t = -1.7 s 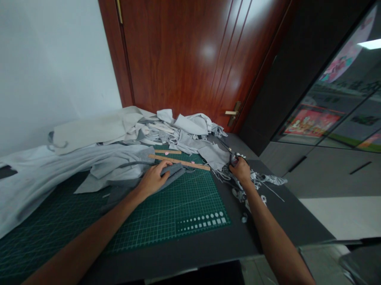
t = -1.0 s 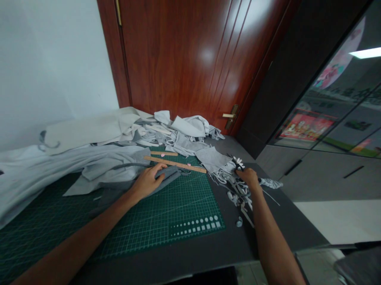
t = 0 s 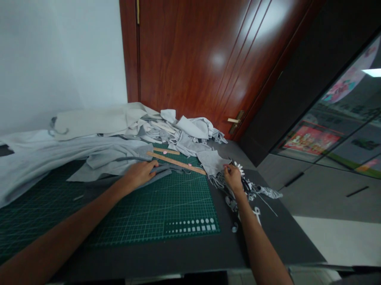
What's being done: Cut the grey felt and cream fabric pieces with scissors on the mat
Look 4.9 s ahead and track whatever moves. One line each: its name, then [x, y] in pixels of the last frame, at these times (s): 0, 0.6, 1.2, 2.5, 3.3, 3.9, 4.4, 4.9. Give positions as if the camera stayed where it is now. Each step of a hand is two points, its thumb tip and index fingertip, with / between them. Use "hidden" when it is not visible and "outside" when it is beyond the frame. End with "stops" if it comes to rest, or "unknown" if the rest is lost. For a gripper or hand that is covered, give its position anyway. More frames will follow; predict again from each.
light grey fabric square: [213, 162] [212, 170] [179, 183] [171, 199] [176, 205] [178, 211] stops
dark grey felt piece: [116, 183] [104, 187] [115, 183] [98, 192] stops
thin light grey fabric strip: hidden [208, 206] [206, 228] hidden hidden hidden hidden hidden
left hand: [155, 172]/[158, 168] [159, 171]/[166, 159] [172, 174]/[175, 168] [162, 175]/[170, 174] [177, 198]/[186, 188] [180, 186]/[186, 183] [162, 172]/[167, 168] [144, 154]/[147, 147]
right hand: [225, 167]/[222, 166] [226, 166]/[220, 159] [203, 172]/[201, 168] [201, 168]/[197, 169] [191, 165]/[190, 166] [191, 170]/[192, 169] [199, 168]/[195, 165] [199, 171]/[197, 172]

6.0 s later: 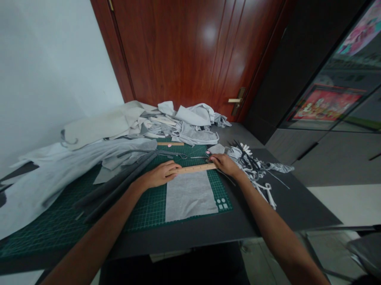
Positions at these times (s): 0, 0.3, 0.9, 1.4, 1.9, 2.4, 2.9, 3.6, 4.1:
right hand: [211, 158]/[209, 162] [216, 156]/[214, 157] [212, 157]/[208, 157] [203, 174]/[201, 168] [201, 175]/[199, 170] [201, 171]/[199, 169] [202, 173]/[199, 170] [201, 172]/[199, 170] [209, 157]/[206, 155]

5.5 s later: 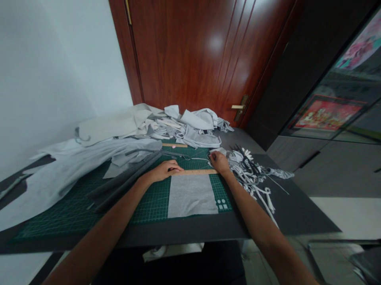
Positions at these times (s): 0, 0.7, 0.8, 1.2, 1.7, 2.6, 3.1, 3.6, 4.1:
long wooden ruler: [193, 172] [198, 172] [199, 172] [200, 172] [200, 172] [200, 171] [201, 171] [204, 171] [205, 171]
pink tailor's chalk: [210, 156] [176, 173] [176, 173] [173, 174] [172, 173] [174, 174] [176, 174] [179, 174] [180, 174]
left hand: [180, 171]/[184, 171] [178, 171]/[178, 174] [178, 171]/[177, 174] [177, 170]/[178, 173] [177, 170]/[178, 172] [178, 171]/[175, 175] [180, 170]/[176, 175] [180, 170]/[180, 173] [180, 170]/[181, 172]
right hand: [211, 155]/[210, 156] [177, 174]/[177, 174] [176, 174]/[176, 174] [173, 175]/[173, 174] [173, 175]/[173, 175] [175, 175]/[175, 175] [177, 175]/[177, 175] [180, 175]/[180, 175] [180, 175]/[181, 175]

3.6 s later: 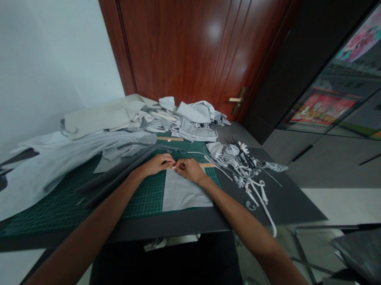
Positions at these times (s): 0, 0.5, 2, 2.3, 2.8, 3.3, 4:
long wooden ruler: [199, 165] [201, 165] [178, 166] [178, 167] [180, 166] [181, 166] [183, 166]
pink tailor's chalk: [174, 168] [175, 168] [181, 168] [181, 168] [184, 167] [186, 168] [189, 167]
right hand: [175, 169]/[175, 169] [175, 169]/[176, 170] [182, 168]/[183, 169] [183, 168]/[184, 169] [184, 168]/[185, 169] [186, 168]/[187, 169] [188, 168]/[190, 169]

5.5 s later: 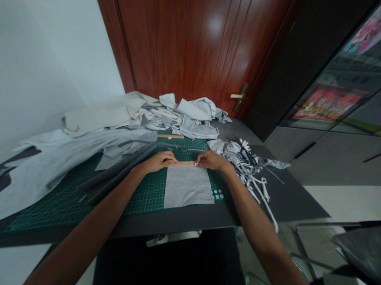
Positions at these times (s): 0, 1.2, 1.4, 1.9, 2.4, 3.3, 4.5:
pink tailor's chalk: [196, 164] [207, 163] [207, 163] [194, 165] [198, 164] [189, 163] [190, 164]
right hand: [196, 165]/[198, 166] [209, 165]/[210, 165] [207, 165]/[209, 165] [195, 166]/[196, 166] [199, 166]/[201, 166] [189, 164]/[191, 163] [191, 166]/[193, 166]

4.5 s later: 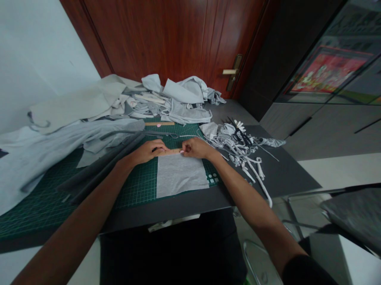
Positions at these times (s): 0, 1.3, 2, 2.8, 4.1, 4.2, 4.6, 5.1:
long wooden ruler: [176, 151] [199, 148] [176, 151] [193, 149] [198, 149] [169, 154] [180, 153] [176, 153]
pink tailor's chalk: [182, 151] [168, 154] [182, 151] [161, 155] [166, 155] [172, 154] [198, 147] [187, 140]
left hand: [166, 150]/[169, 152] [166, 151]/[167, 154] [166, 150]/[169, 152] [163, 151]/[162, 154] [164, 152]/[166, 156] [165, 151]/[168, 154] [164, 151]/[168, 155] [163, 158]/[166, 153]
right hand: [182, 154]/[184, 154] [168, 155]/[171, 156] [182, 153]/[184, 154] [161, 156]/[164, 157] [169, 157]/[169, 157] [174, 156]/[175, 157] [196, 148]/[201, 151] [188, 140]/[190, 138]

